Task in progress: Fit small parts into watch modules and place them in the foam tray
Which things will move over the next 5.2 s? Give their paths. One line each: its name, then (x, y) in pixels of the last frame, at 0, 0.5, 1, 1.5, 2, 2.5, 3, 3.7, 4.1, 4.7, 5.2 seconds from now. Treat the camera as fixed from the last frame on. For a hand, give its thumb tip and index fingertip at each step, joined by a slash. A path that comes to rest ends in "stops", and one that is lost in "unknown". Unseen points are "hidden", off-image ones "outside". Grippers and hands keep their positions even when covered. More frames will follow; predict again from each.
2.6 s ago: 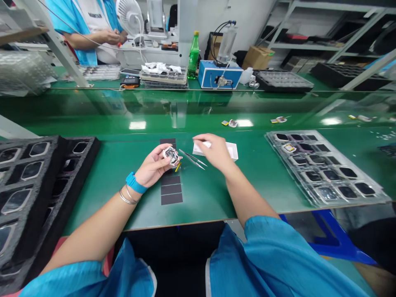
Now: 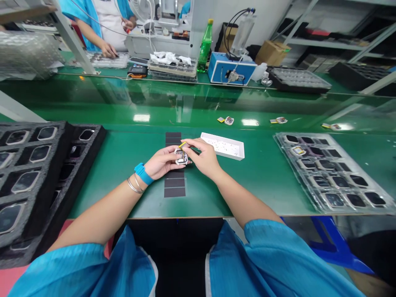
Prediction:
watch module with yellow-edged battery: (181, 157) (163, 151) (167, 153) (167, 153) (167, 153) (171, 155) (175, 158) stops
left hand: (184, 155)/(185, 150) (166, 148)/(168, 146) (169, 148)/(169, 146) (170, 148)/(169, 147) (170, 149)/(170, 147) (174, 150)/(173, 148) (178, 154)/(178, 152) stops
right hand: (184, 148)/(180, 144) (177, 158)/(176, 160) (177, 158)/(176, 159) (178, 156)/(177, 158) (177, 156)/(176, 159) (180, 152)/(182, 154) (177, 154)/(181, 153) (180, 152)/(178, 150) (179, 155)/(178, 156) stops

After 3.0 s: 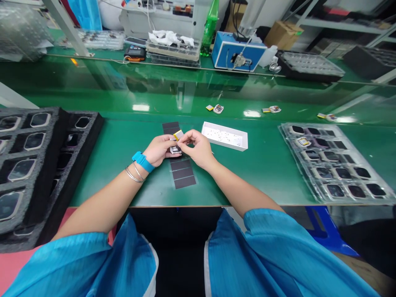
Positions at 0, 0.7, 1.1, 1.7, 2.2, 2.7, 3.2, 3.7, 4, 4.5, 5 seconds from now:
watch module with yellow-edged battery: (176, 148) (175, 147) (177, 149) (175, 147) (175, 147) (174, 148) (178, 146) (176, 145) (175, 139) (176, 141) (123, 142)
watch module with yellow-edged battery: (218, 108) (218, 108) (218, 108) (218, 108) (218, 108) (218, 108) (218, 108) (218, 108) (218, 108) (218, 108) (187, 107)
left hand: (179, 144)/(179, 142) (178, 142)/(177, 139) (181, 143)/(178, 140) (179, 141)/(178, 138) (179, 142)/(178, 139) (182, 142)/(177, 140) (182, 146)/(183, 139) (177, 143)/(183, 137) (180, 141)/(182, 133) (186, 144)/(184, 134) (124, 146)/(123, 129)
right hand: (178, 144)/(182, 142) (181, 141)/(179, 139) (180, 145)/(179, 146) (177, 143)/(177, 144) (178, 144)/(178, 145) (177, 147)/(179, 140) (182, 137)/(180, 137) (179, 142)/(175, 145) (177, 143)/(176, 140) (177, 146)/(174, 130) (185, 111)/(189, 101)

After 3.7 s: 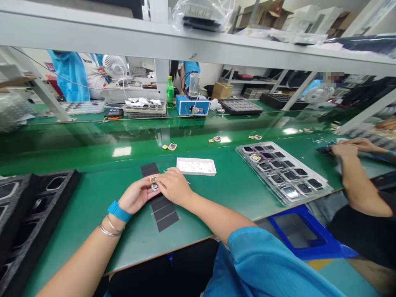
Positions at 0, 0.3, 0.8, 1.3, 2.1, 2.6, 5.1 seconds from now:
watch module with yellow-edged battery: (155, 185) (152, 179) (153, 181) (98, 196) outside hidden hidden
watch module with yellow-edged battery: (172, 147) (172, 147) (172, 147) (162, 149) (161, 150) hidden hidden
left hand: (155, 182)/(160, 176) (157, 180)/(158, 172) (160, 183)/(159, 173) (102, 198)/(101, 181) outside outside outside
right hand: (157, 181)/(154, 185) (155, 183)/(154, 180) (155, 186)/(151, 171) (160, 152)/(163, 143) (161, 155)/(163, 151) unknown

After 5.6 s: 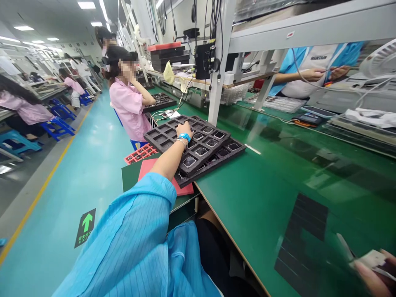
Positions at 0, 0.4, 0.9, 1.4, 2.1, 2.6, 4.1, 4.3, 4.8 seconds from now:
watch module with yellow-edged battery: hidden hidden (368, 231) (342, 224) (339, 227) (342, 226) (347, 234) (339, 221) (351, 251)
left hand: (193, 132)/(189, 128) (193, 132)/(189, 127) (367, 238)/(373, 220) (344, 222)/(353, 215) (354, 251)/(347, 223) (351, 243)/(345, 220) (358, 251)/(356, 228) (353, 233)/(349, 217) (351, 250)/(358, 240)

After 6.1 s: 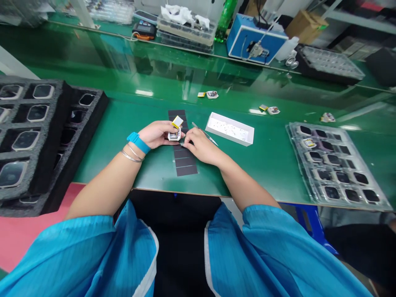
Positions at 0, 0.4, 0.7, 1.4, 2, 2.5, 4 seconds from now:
watch module with yellow-edged battery: (174, 134) (178, 137) (179, 140) (181, 140) (181, 132) (182, 128) hidden
watch module with yellow-edged battery: (212, 94) (212, 94) (212, 94) (212, 94) (212, 94) (212, 94) (188, 127)
left hand: (179, 131)/(181, 129) (184, 134)/(184, 130) (185, 135)/(184, 132) (187, 136)/(186, 132) (181, 132)/(187, 125) (191, 133)/(189, 123) (191, 129)/(196, 126)
right hand: (184, 143)/(185, 146) (185, 137)/(189, 137) (183, 138)/(189, 135) (184, 133)/(189, 125) (183, 135)/(182, 138) (179, 139)/(184, 120) (190, 136)/(189, 123)

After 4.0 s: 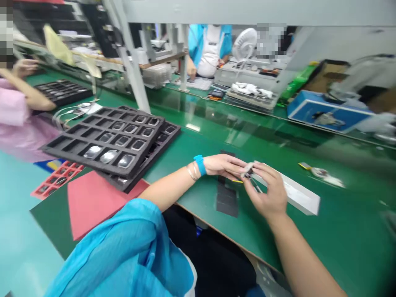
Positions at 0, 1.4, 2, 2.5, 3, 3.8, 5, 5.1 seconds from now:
watch module with yellow-edged battery: (248, 171) (246, 172) (245, 166) (246, 171) (245, 170) (247, 181) (223, 169) (223, 168)
left hand: (248, 173)/(252, 171) (248, 185)/(242, 165) (247, 172)/(244, 159) (247, 177)/(246, 163) (246, 179)/(246, 164) (247, 182)/(249, 176) (230, 168)/(231, 166) (229, 167)/(231, 167)
right hand: (244, 178)/(250, 167) (246, 176)/(240, 176) (284, 175)/(278, 176) (251, 174)/(249, 174) (247, 174)/(249, 172) (253, 173)/(249, 167) (224, 179)/(225, 180) (224, 178)/(225, 180)

